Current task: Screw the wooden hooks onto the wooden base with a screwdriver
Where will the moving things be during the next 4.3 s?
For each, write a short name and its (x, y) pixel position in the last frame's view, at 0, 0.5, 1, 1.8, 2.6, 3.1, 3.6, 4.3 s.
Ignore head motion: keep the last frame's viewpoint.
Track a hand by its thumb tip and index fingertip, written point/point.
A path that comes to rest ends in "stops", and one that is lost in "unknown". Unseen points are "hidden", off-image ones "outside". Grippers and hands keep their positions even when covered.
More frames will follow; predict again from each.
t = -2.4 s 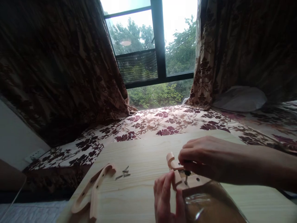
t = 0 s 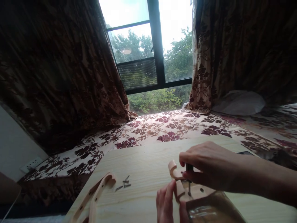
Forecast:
small black-handled screwdriver: (190, 170) (190, 179) (191, 178) (189, 181) stops
right hand: (183, 170)/(190, 174) (184, 173)/(194, 182) (189, 177)/(195, 184) (184, 172)/(193, 181) (186, 174)/(192, 177) (185, 174)/(192, 179) unknown

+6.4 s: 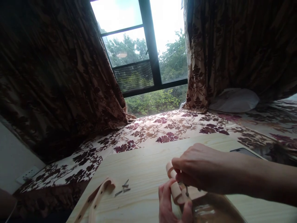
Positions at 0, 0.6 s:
right hand: (180, 177)/(186, 181) (186, 176)/(196, 184)

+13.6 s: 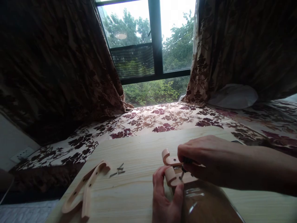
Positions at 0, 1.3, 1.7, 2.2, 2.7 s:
right hand: (188, 165)/(193, 170) (182, 161)/(189, 167) (186, 165)/(192, 172) stops

